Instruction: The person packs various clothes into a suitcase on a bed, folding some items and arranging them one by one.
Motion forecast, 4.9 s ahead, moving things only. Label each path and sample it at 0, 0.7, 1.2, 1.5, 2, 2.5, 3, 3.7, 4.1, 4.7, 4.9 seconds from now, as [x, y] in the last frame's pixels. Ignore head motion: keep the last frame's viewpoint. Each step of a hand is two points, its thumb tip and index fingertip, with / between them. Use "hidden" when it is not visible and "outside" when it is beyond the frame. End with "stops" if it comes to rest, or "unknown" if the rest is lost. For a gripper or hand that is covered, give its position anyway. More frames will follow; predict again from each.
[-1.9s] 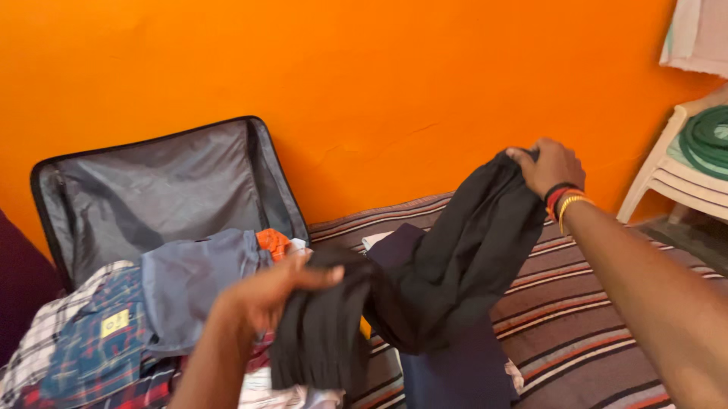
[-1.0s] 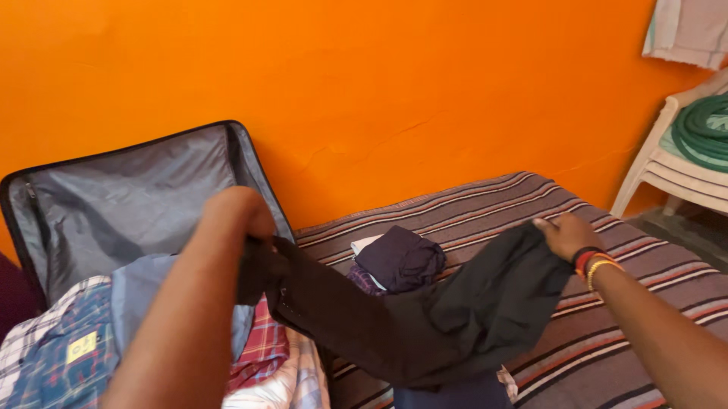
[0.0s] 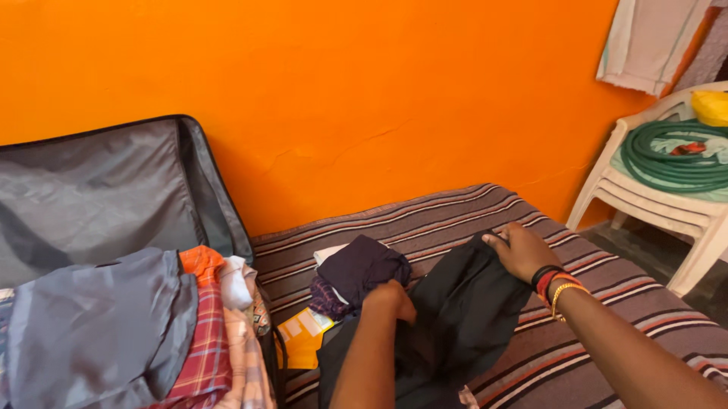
black trousers: [444, 329] [445, 333] [452, 322] [429, 323] [376, 353] [385, 342] [386, 353] [389, 354] [385, 356] [326, 290] [297, 280]
left hand: [408, 322]/[393, 298] [416, 302]/[403, 300] [442, 335]/[414, 303] [452, 345]/[423, 336] [452, 359]/[431, 355] [397, 398]/[375, 394] [365, 403]/[348, 364] [354, 380]/[337, 389] [334, 365]/[325, 354] [335, 372]/[325, 334] [311, 369]/[296, 331]
right hand: [485, 237]/[505, 241] [477, 246]/[496, 241] [477, 278]/[487, 258] [472, 268]/[486, 267] [394, 335]/[395, 311] [410, 375]/[403, 338] [412, 384]/[402, 346] [420, 355]/[433, 351] [418, 355]/[415, 340] [320, 322]/[334, 300] [284, 322]/[294, 298]

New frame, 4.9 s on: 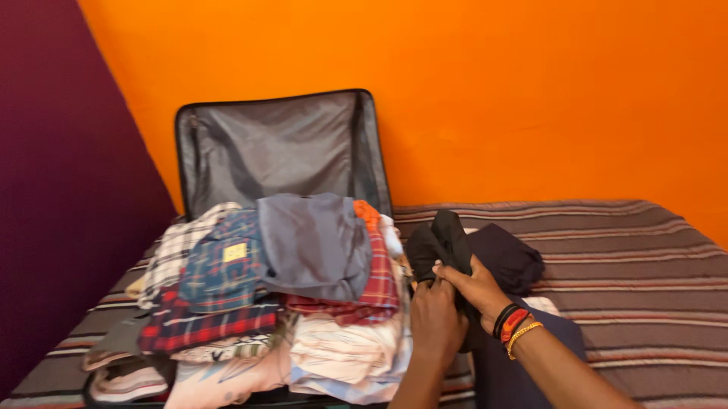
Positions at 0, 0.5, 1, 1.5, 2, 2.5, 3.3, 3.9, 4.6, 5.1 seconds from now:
black trousers: [441, 244] [404, 172] [320, 107] [310, 201] stops
folded navy blue garment: [512, 373] [512, 373] [512, 373] [512, 373] [512, 373] [512, 373] [512, 373] [512, 373] [557, 383] [544, 364]
left hand: [456, 310]/[449, 278] [387, 233]/[370, 199] [303, 193]/[288, 179] [307, 223]/[297, 213] [298, 213]/[288, 192] [299, 217]/[286, 195] [298, 219]/[282, 197] [326, 211]/[303, 195] [515, 327]/[498, 310] [498, 346]/[469, 335]
right hand: [440, 268]/[444, 255] [407, 172]/[412, 160] [332, 117]/[331, 91] [312, 219]/[295, 205] [318, 212]/[300, 204] [301, 216]/[308, 197] [438, 215]/[449, 205] [520, 302]/[533, 293] [550, 349]/[568, 331] [570, 357]/[594, 348]

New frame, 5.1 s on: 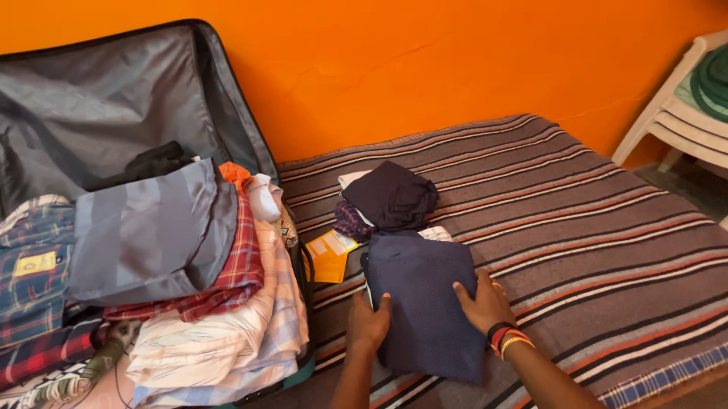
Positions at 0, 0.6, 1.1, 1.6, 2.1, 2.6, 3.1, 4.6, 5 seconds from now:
folded navy blue garment: [427, 304] [423, 309] [425, 293] [424, 289] [423, 301] [427, 296] [427, 297] [423, 293] [425, 298]
left hand: [387, 296]/[362, 291] [393, 288]/[365, 293] [393, 282]/[364, 291] [393, 283]/[365, 292] [392, 288]/[364, 296] [395, 285]/[369, 291] [396, 288]/[368, 290] [418, 290]/[392, 291] [418, 296]/[403, 288]
right hand: [456, 286]/[477, 271] [457, 293]/[462, 263] [459, 273]/[457, 242] [453, 263]/[449, 233] [454, 274]/[462, 246] [456, 258]/[460, 233] [462, 260]/[465, 256] [439, 290]/[467, 274] [456, 281]/[479, 270]

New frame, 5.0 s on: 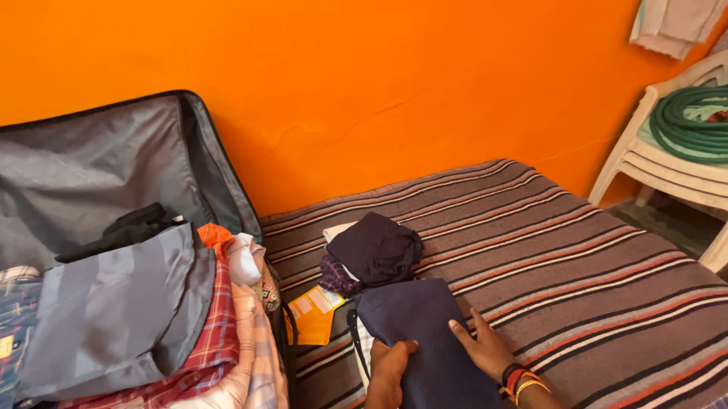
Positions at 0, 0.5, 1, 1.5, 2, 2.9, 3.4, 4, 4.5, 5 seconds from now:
folded navy blue garment: [423, 341] [416, 343] [416, 342] [429, 337] [421, 313] outside outside outside stops
left hand: [414, 344]/[398, 334] [402, 355]/[385, 351] [400, 355]/[385, 348] [429, 347]/[423, 337] [409, 321]/[406, 307] outside outside [53, 335]/[10, 314] [60, 326]/[22, 301] [64, 324]/[34, 296]
right hand: [453, 324]/[476, 310] [455, 339]/[467, 331] [443, 357]/[471, 321] [465, 341]/[485, 333] [461, 305]/[441, 317] outside [31, 323]/[51, 267] [65, 311]/[105, 256] [95, 329]/[133, 278] [94, 326]/[134, 278]

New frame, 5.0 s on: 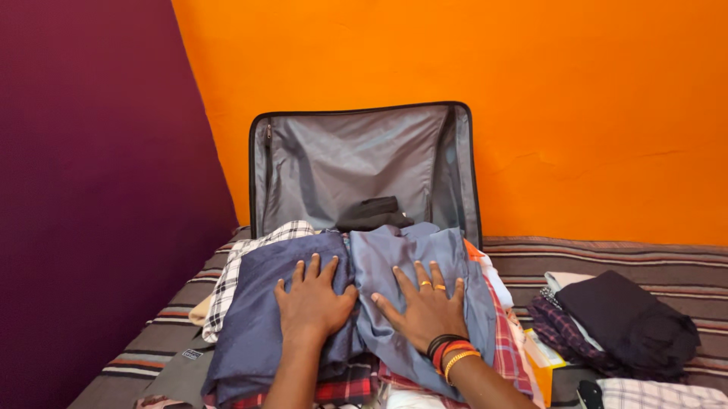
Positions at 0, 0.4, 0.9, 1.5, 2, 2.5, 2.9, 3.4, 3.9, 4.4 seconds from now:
left hand: [353, 288]/[332, 257] [352, 288]/[330, 256] [355, 290]/[333, 257] [356, 292]/[334, 257] [352, 295]/[329, 260] [348, 293]/[327, 260] [348, 291]/[325, 261] [348, 282]/[325, 257] [343, 279]/[323, 263] [344, 266]/[326, 260]
right hand: [376, 300]/[399, 268] [362, 268]/[384, 232] [363, 255]/[375, 231] [370, 256]/[382, 235] [396, 312]/[412, 274] [392, 311]/[409, 275] [397, 303]/[419, 263] [402, 315]/[420, 277] [401, 309]/[416, 275] [620, 340]/[630, 358]

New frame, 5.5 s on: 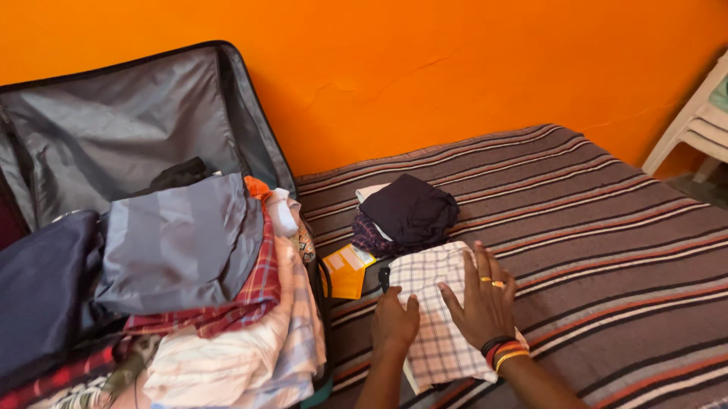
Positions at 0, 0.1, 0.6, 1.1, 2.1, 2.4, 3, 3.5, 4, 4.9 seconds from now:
pale pink checked garment: [438, 312] [438, 312] [446, 306] [444, 304] [431, 284] [413, 277] [405, 315] [374, 299] [374, 292] [367, 289]
left hand: [413, 298]/[398, 290] [415, 296]/[397, 288] [421, 278]/[392, 276] [412, 271]/[404, 276] [387, 237]/[380, 235] [362, 228]/[362, 227] [395, 231]/[369, 221] [308, 199]/[310, 211] [271, 192]/[288, 204] [241, 209]/[267, 223]
right hand: [441, 291]/[463, 254] [436, 300]/[458, 267] [433, 316]/[451, 286] [433, 316]/[449, 286] [467, 253]/[464, 253] [455, 251]/[439, 249] [395, 281]/[397, 260] [393, 252]/[419, 229] [415, 252]/[440, 246] [446, 220]/[426, 233]

